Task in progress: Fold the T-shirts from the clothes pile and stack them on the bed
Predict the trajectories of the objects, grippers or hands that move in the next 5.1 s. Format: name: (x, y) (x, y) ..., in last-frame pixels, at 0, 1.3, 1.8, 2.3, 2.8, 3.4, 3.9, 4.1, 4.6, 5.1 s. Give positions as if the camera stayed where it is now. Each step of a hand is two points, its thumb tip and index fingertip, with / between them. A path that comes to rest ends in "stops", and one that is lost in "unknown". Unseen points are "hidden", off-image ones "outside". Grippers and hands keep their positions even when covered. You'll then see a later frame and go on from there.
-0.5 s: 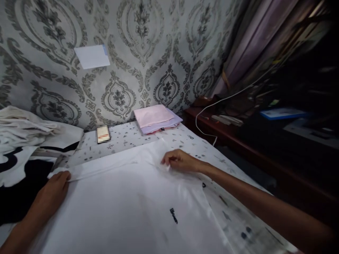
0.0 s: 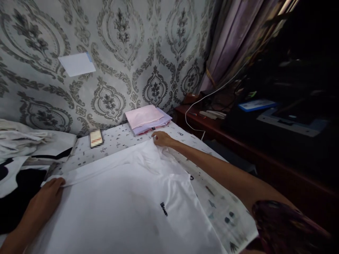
white T-shirt with small black logo: (124, 205) (122, 215) (126, 230) (117, 248) (116, 251) (116, 224) (124, 219) (129, 217) (121, 218) (131, 237)
right hand: (157, 141)/(152, 137) (161, 145)/(160, 150) (147, 171)/(148, 163) (157, 171)/(153, 171) (163, 190)/(162, 195) (166, 146)/(162, 147) (161, 150)/(160, 151) (163, 147)/(160, 147) (163, 146)/(161, 148) (168, 181)/(161, 171)

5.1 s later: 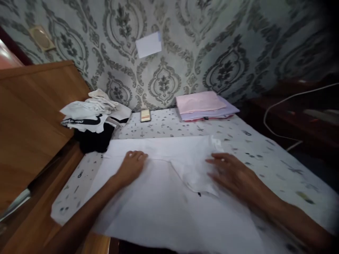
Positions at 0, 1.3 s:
white T-shirt with small black logo: (164, 192) (155, 193)
left hand: (142, 163)/(148, 159) (120, 137)/(120, 135)
right hand: (213, 171)/(206, 160) (199, 140)/(199, 134)

